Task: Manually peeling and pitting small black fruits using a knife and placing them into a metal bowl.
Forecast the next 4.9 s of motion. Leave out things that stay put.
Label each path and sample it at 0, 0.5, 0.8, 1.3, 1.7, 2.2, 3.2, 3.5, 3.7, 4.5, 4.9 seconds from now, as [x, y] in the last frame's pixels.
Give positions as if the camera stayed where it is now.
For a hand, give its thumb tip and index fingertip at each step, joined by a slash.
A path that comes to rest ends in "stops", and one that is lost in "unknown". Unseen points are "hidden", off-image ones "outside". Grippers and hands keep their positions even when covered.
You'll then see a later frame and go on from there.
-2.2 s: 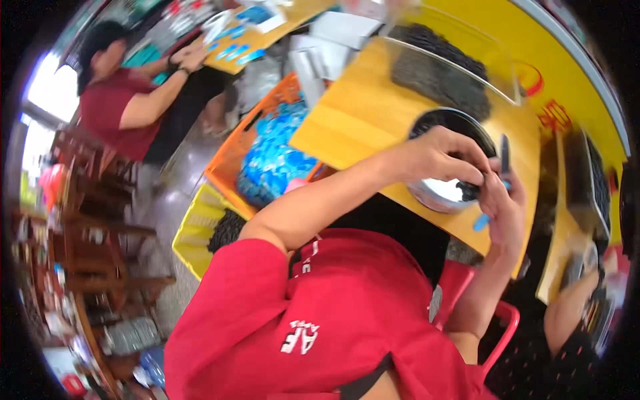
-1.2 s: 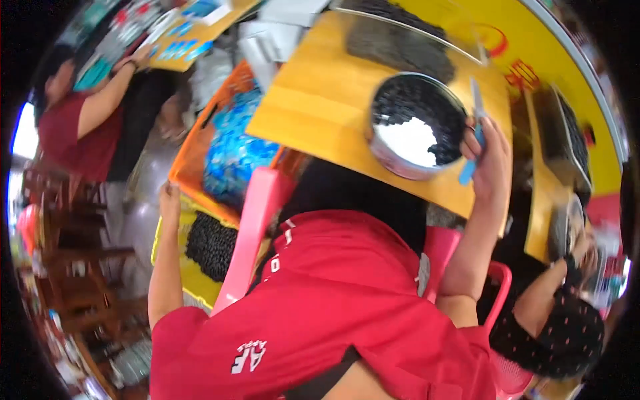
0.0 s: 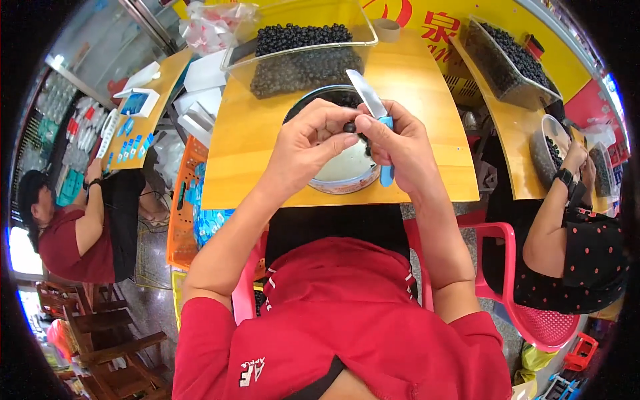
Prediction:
knife with blue handle: [383, 119] [379, 122] [378, 123] [363, 123] [364, 124] [382, 110] [388, 118] [383, 122] stops
handful of small black fruits: [349, 127] [350, 127] [351, 129] [345, 127] [343, 127] [325, 121] [352, 128] [341, 128] [341, 128] [346, 130] [349, 131]
left hand: [353, 139]/[353, 120] [356, 135]/[357, 118] [350, 138]/[355, 124] [336, 128]/[343, 117] [338, 133]/[343, 120] [325, 115]/[338, 114] [356, 136]/[357, 124] [357, 137]/[358, 127] [359, 137]/[360, 126] [353, 141]/[353, 123] [350, 141]/[351, 126]
right hand: [363, 117]/[362, 111] [362, 118]/[357, 112] [364, 120]/[353, 114] [365, 123]/[350, 108] [362, 127]/[349, 112] [380, 109]/[369, 98] [369, 114]/[365, 106] [364, 118]/[357, 110] [365, 121]/[358, 114] [362, 124]/[356, 111] [365, 123]/[352, 113]

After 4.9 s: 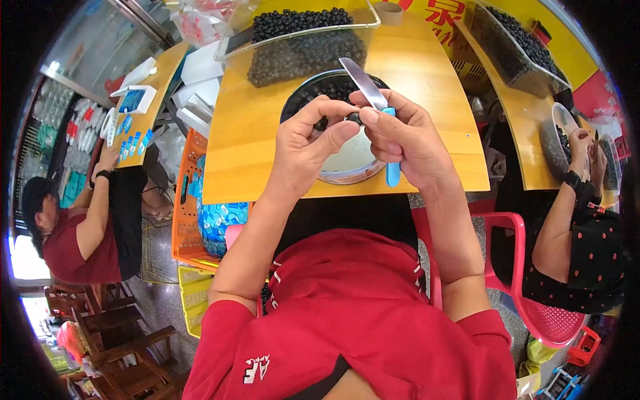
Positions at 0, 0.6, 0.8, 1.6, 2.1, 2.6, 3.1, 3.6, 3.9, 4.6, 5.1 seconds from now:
knife with blue handle: [386, 110] [372, 109] [371, 111] [376, 112] [372, 115] [385, 112] [380, 106] [389, 109] [391, 109] [421, 84] [426, 85]
handful of small black fruits: [352, 118] [346, 113] [345, 113] [345, 114] [343, 119] [349, 120] [350, 106] [353, 110] [349, 109] [321, 112] hidden
left hand: [354, 129]/[355, 113] [343, 117]/[342, 107] [346, 119]/[344, 111] [346, 123]/[340, 114] [344, 127]/[342, 118] [352, 131]/[353, 113] [335, 111]/[349, 99] [345, 115]/[357, 104] [333, 110]/[349, 104] [319, 74]/[337, 89] [375, 144]/[373, 136]
right hand: [369, 110]/[355, 99] [368, 114]/[355, 96] [367, 115]/[353, 95] [368, 117]/[353, 105] [362, 120]/[350, 114] [366, 111]/[352, 100] [364, 111]/[358, 93] [366, 108]/[356, 96] [368, 107]/[355, 96] [420, 79]/[396, 68] [427, 79]/[403, 68]

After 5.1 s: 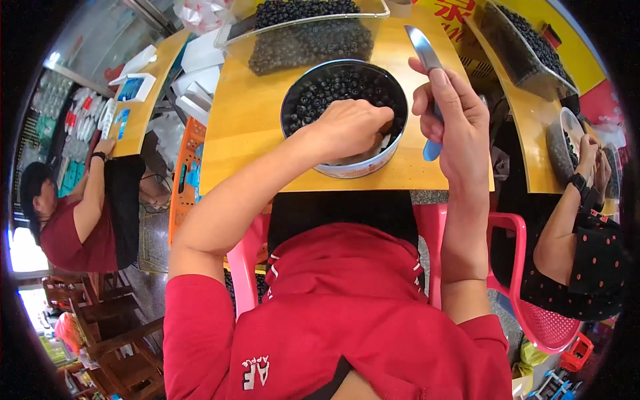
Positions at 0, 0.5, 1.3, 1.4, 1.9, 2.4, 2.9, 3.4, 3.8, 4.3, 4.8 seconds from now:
knife with blue handle: [438, 80] [428, 83] [407, 97] [403, 98] [391, 104] [395, 104] [375, 105] [373, 106] [379, 105] [423, 82] [407, 85]
left hand: [379, 138]/[377, 129] [362, 129]/[350, 115] [372, 119]/[372, 104] [371, 120]/[372, 105] [361, 121]/[356, 105] [362, 121]/[364, 107] [345, 113]/[348, 100] [338, 108]/[344, 98] [333, 110]/[346, 107] [381, 130]/[362, 123] [376, 110]/[375, 97]
right hand: [439, 73]/[414, 60] [431, 73]/[404, 64] [381, 93]/[380, 82] [378, 99]/[375, 90] [372, 96]/[358, 86] [374, 98]/[358, 88] [371, 104]/[354, 87] [371, 107]/[351, 87] [376, 106]/[357, 93] [423, 80]/[401, 67] [402, 81]/[386, 79]

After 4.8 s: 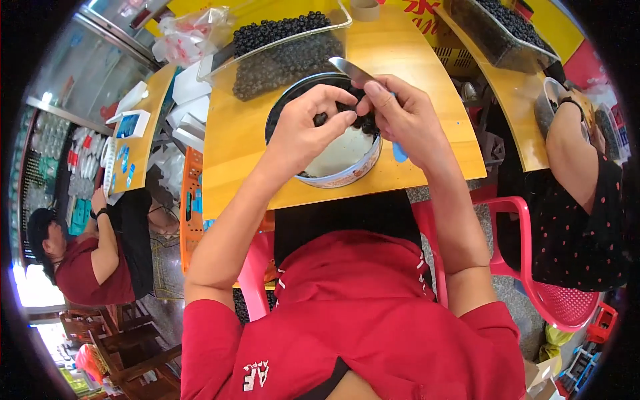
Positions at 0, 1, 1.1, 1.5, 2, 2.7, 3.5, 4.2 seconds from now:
knife with blue handle: [378, 89] [378, 96] [379, 97] [377, 101] [366, 97] [363, 101] [396, 79] [372, 101]
handful of small black fruits: [321, 119] [324, 110] [331, 108] [342, 112] [337, 110] [312, 132] hidden [328, 116]
left hand: [353, 118]/[350, 106] [343, 114]/[339, 110] [344, 109]/[342, 106] [344, 120]/[347, 106] [329, 118]/[340, 103] [312, 110]/[330, 111] [360, 129]/[358, 125] [322, 109]/[338, 105]
right hand: [371, 86]/[358, 87] [360, 92]/[353, 93] [358, 95]/[351, 96] [354, 98]/[346, 97] [360, 99]/[344, 97] [360, 98]/[343, 98] [397, 71]/[375, 69] [349, 111]/[346, 93]

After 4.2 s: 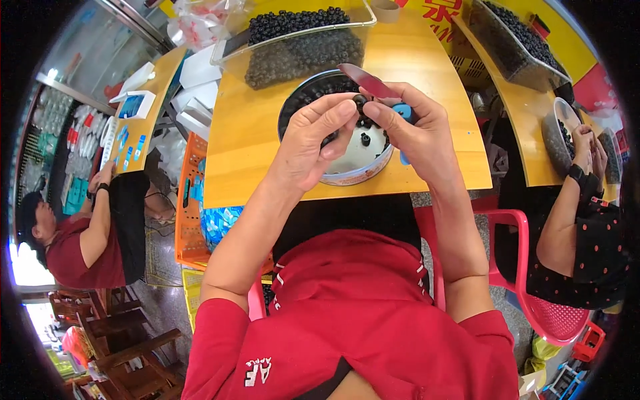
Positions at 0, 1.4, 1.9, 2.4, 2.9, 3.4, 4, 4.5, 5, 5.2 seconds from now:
knife with blue handle: [393, 102] [378, 108] [388, 100] [407, 93] [401, 101] [404, 100] [379, 104] [383, 103] [396, 91] [406, 92]
handful of small black fruits: [348, 112] [319, 118] [324, 125] [333, 118] [341, 112] [343, 115] [326, 115] [327, 117] [191, 215] [181, 274]
left hand: [343, 104]/[358, 102] [344, 114]/[346, 108] [335, 94]/[344, 103] [356, 135]/[359, 130] [362, 114]/[359, 106] [368, 117]/[369, 99] [348, 109]/[351, 98] [342, 109]/[349, 98] [184, 193]/[193, 204] [175, 256]/[182, 266]
right hand: [370, 109]/[368, 91] [375, 107]/[355, 93] [386, 96]/[367, 91] [403, 88]/[385, 88] [376, 96]/[374, 89] [378, 102]/[377, 90] [375, 102]/[359, 92] [378, 100]/[363, 94] [397, 85]/[381, 80] [403, 82]/[387, 73]

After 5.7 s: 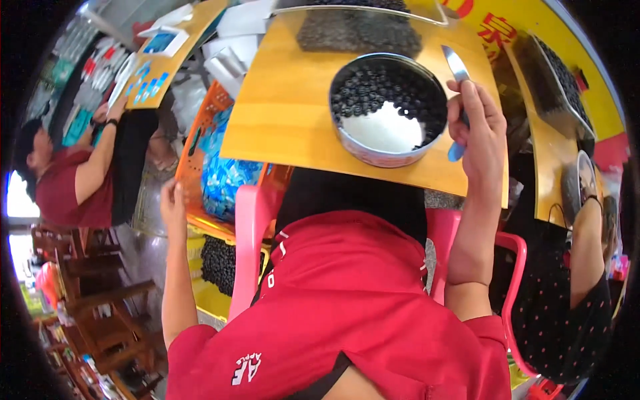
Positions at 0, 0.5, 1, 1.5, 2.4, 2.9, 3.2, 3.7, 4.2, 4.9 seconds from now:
knife with blue handle: [465, 94] [479, 97] [461, 92] [453, 106] [452, 106] [442, 100] [446, 100] [462, 96] [462, 97] [452, 105]
left hand: [180, 187]/[180, 181] [414, 107]/[426, 99] [406, 99]/[411, 88] [412, 107]/[413, 91] [412, 108]/[418, 91] [408, 95]/[415, 85] [412, 97]/[420, 88] [393, 105]/[396, 101] [387, 134]/[384, 119] [419, 106]/[416, 92]
right hand: [468, 86]/[450, 83] [484, 87]/[463, 82] [465, 86]/[446, 85] [434, 92]/[427, 94] [442, 93]/[427, 94] [443, 97]/[423, 81] [445, 96]/[425, 84] [462, 88]/[443, 82] [460, 88]/[440, 83] [436, 93]/[428, 93]

